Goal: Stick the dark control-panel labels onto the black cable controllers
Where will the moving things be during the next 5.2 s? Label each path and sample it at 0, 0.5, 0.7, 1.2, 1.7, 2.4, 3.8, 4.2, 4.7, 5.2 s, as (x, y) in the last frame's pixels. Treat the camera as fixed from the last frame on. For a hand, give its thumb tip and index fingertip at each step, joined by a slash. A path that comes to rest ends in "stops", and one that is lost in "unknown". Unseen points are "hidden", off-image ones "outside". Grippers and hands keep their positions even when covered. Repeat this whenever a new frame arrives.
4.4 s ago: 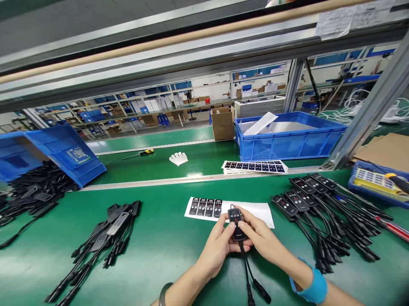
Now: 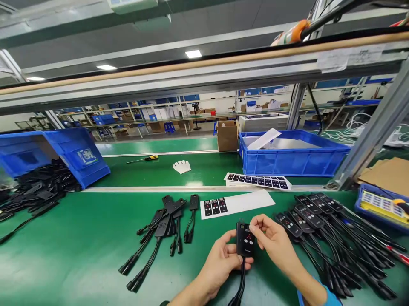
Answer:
black cable controller: (243, 240) (247, 243) (246, 243) (248, 244) (247, 244) (240, 239) (288, 225) stops
black cable controller: (194, 202) (194, 202) (194, 202) (194, 202) (194, 202) (194, 202) (194, 202) (194, 203) (214, 214) (242, 240)
dark control-panel label: (248, 240) (248, 242) (248, 242) (249, 244) (247, 244) (240, 237) (288, 224) stops
dark control-panel label: (223, 205) (223, 205) (223, 205) (223, 205) (223, 205) (223, 205) (225, 212) (236, 216) (244, 228) (247, 239)
left hand: (249, 260)/(245, 236) (253, 265)/(252, 240) (252, 262)/(252, 241) (255, 259)/(253, 241) (249, 252)/(250, 241) (243, 235)/(241, 234) (211, 233)/(220, 222) (199, 212)/(197, 201) (216, 223)/(214, 210) (248, 259)/(242, 237)
right hand: (250, 225)/(250, 229) (247, 228)/(249, 232) (247, 228)/(248, 231) (247, 228)/(249, 233) (245, 230)/(246, 226) (241, 234)/(233, 220) (229, 206)/(227, 206) (246, 213)/(245, 216) (253, 222)/(254, 226) (250, 224)/(252, 229)

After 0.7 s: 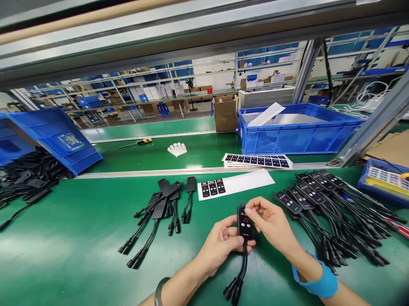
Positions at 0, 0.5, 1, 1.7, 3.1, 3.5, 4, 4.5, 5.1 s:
black cable controller: (244, 222) (246, 223) (245, 223) (238, 219) (287, 203) stops
black cable controller: (190, 184) (190, 184) (190, 184) (190, 184) (190, 184) (191, 185) (211, 195) (240, 219) (243, 222)
dark control-panel label: (245, 222) (247, 223) (245, 223) (238, 217) (287, 202) stops
dark control-panel label: (220, 186) (220, 186) (220, 186) (220, 186) (223, 192) (233, 197) (242, 209) (245, 220) (243, 222)
left hand: (250, 240)/(250, 220) (253, 238)/(251, 220) (247, 231)/(248, 220) (241, 216)/(239, 214) (208, 213)/(217, 202) (196, 194)/(193, 183) (213, 204)/(211, 191) (246, 238)/(240, 216) (247, 236)/(243, 219)
right hand: (245, 208)/(246, 211) (246, 208)/(247, 212) (243, 210)/(244, 206) (238, 214)/(230, 201) (226, 187)/(224, 187) (244, 194)/(243, 197) (252, 203)/(252, 206) (249, 205)/(250, 209) (244, 208)/(248, 213)

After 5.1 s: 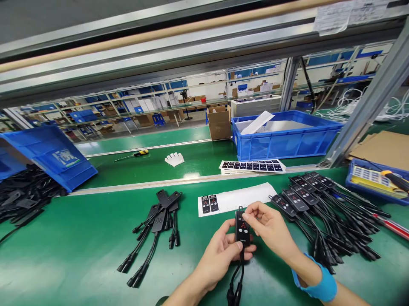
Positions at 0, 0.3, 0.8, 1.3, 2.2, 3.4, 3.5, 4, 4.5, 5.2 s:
black cable controller: (242, 228) (243, 228) (243, 231) (236, 225) (277, 200) (280, 205) (280, 205) (280, 205) (280, 205) hidden
dark control-panel label: (243, 228) (244, 228) (243, 231) (236, 223) (277, 199) (280, 204) (280, 204) (280, 204) (280, 204) hidden
dark control-panel label: (213, 202) (213, 202) (213, 202) (213, 202) (213, 202) (213, 202) (213, 202) (213, 202) (214, 204) (228, 209)
left hand: (247, 241)/(243, 225) (250, 242)/(244, 225) (246, 238)/(242, 229) (233, 221)/(234, 217) (202, 220)/(206, 205) (205, 222)/(208, 211) (205, 221)/(208, 212) (206, 221)/(209, 212) (205, 219)/(209, 212) (167, 207)/(167, 191)
right hand: (243, 214)/(246, 218) (243, 213)/(246, 218) (242, 215)/(243, 208) (235, 230)/(230, 205) (289, 207)/(283, 195) (216, 199)/(216, 196) (217, 199)/(215, 196) (217, 199)/(217, 196) (216, 199)/(217, 197) (240, 200)/(240, 203)

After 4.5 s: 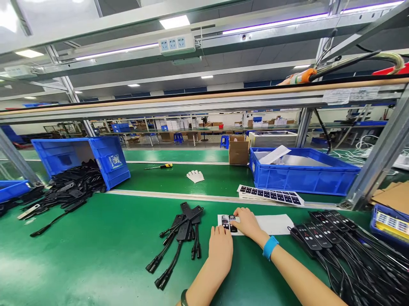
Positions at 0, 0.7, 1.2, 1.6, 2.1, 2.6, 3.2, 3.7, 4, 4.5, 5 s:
black cable controller: (187, 210) (185, 209) (239, 230) (258, 248) (262, 252) (262, 252) (261, 256) (254, 247) (253, 251) (251, 255) (251, 255)
dark control-panel label: (233, 224) (253, 226) (265, 232) (266, 244) (265, 248) (265, 248) (264, 251) (256, 243) (255, 247) (253, 250) (253, 250)
left hand: (224, 237)/(227, 231) (192, 217)/(193, 203) (246, 234)/(241, 228) (266, 264)/(260, 244) (270, 264)/(264, 246) (271, 263)/(265, 246) (261, 249)/(263, 249) (253, 238)/(257, 240) (255, 242)/(255, 242) (253, 244)/(256, 245) (253, 244)/(256, 244)
right hand: (234, 220)/(235, 217) (262, 221)/(262, 225) (273, 225)/(273, 232) (268, 230)/(269, 237) (264, 236)/(265, 239) (264, 237)/(266, 241) (261, 239)/(258, 232) (257, 246)/(250, 226) (258, 245)/(249, 228) stops

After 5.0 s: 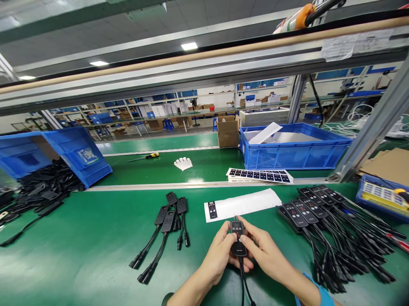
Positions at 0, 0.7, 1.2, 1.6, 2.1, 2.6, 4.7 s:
black cable controller: (238, 239) (238, 238) (238, 238) (241, 238) (241, 220) (329, 188) hidden
black cable controller: (181, 206) (181, 206) (181, 206) (181, 206) (181, 206) (181, 206) (229, 223)
dark control-panel label: (238, 237) (238, 237) (238, 237) (241, 236) (241, 219) (329, 187) hidden
dark control-panel label: (212, 210) (212, 210) (212, 210) (212, 210) (212, 210) (212, 210) (249, 222)
left hand: (238, 231)/(243, 229) (239, 230)/(243, 228) (240, 231)/(243, 228) (244, 238)/(244, 227) (235, 224)/(239, 214) (249, 246)/(242, 218) (236, 225)/(230, 220)
right hand: (242, 234)/(235, 215) (242, 235)/(234, 216) (243, 235)/(235, 216) (244, 234)/(236, 214) (243, 232)/(239, 208) (334, 194)/(328, 190) (259, 216)/(257, 219)

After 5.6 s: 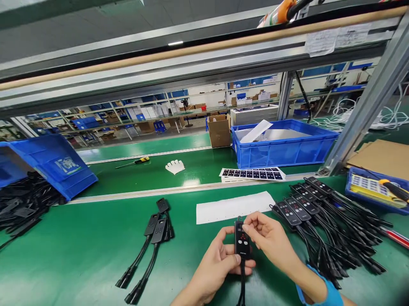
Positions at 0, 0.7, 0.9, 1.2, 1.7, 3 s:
dark control-panel label: (243, 239) (244, 242) (244, 243) (240, 242) (234, 237) hidden
left hand: (246, 258)/(238, 233) (249, 258)/(241, 235) (247, 261)/(240, 237) (234, 235)/(236, 237) (236, 233)/(233, 233) (227, 236)/(222, 217)
right hand: (243, 225)/(245, 229) (243, 226)/(245, 230) (243, 226)/(245, 223) (237, 233)/(235, 226) (237, 235)/(229, 217) (262, 217)/(254, 197)

